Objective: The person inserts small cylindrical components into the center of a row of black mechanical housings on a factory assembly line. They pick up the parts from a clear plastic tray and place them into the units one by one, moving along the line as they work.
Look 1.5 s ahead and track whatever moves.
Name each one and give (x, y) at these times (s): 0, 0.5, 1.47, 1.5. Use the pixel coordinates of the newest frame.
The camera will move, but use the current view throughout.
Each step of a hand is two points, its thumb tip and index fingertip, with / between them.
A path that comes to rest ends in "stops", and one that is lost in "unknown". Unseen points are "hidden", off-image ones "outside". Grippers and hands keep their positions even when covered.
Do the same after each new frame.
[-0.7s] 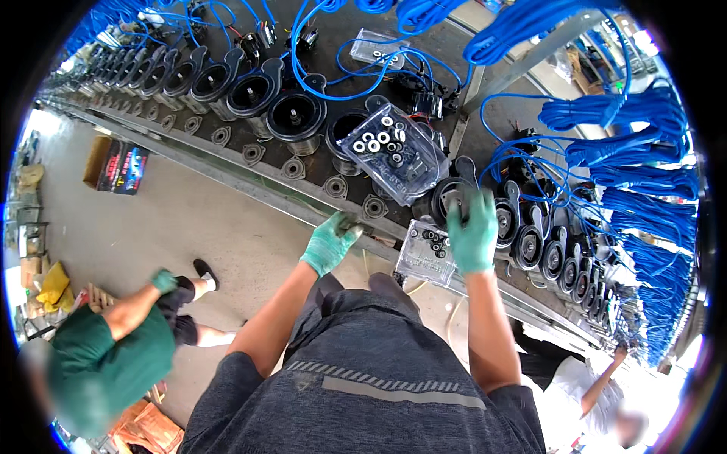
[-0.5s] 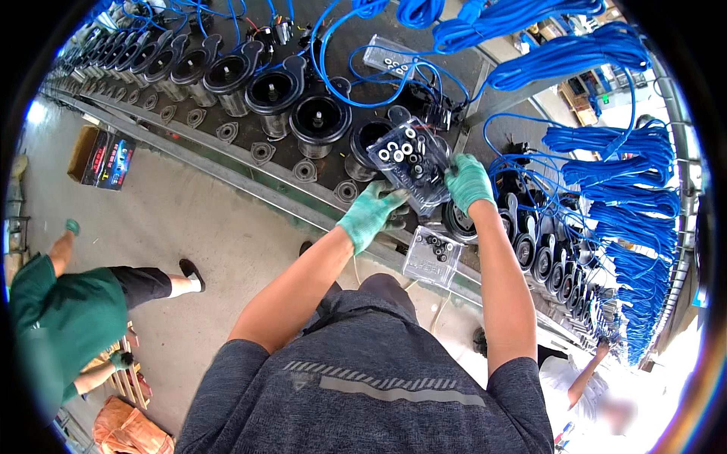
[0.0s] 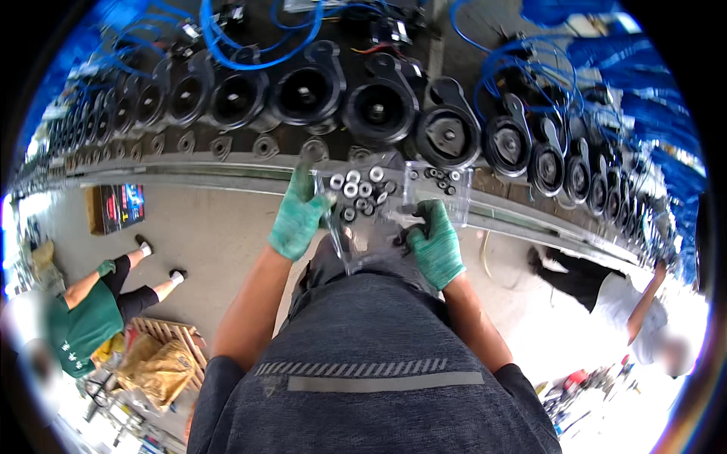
clear plastic parts tray: (363, 213) (437, 217) (341, 219) (339, 220)
left hand: (340, 198)/(332, 162) (426, 181)/(415, 181) (312, 208)/(306, 192) (311, 207)/(307, 194)
right hand: (416, 234)/(414, 203) (445, 237)/(437, 218) (454, 205)/(460, 201) (457, 205)/(462, 201)

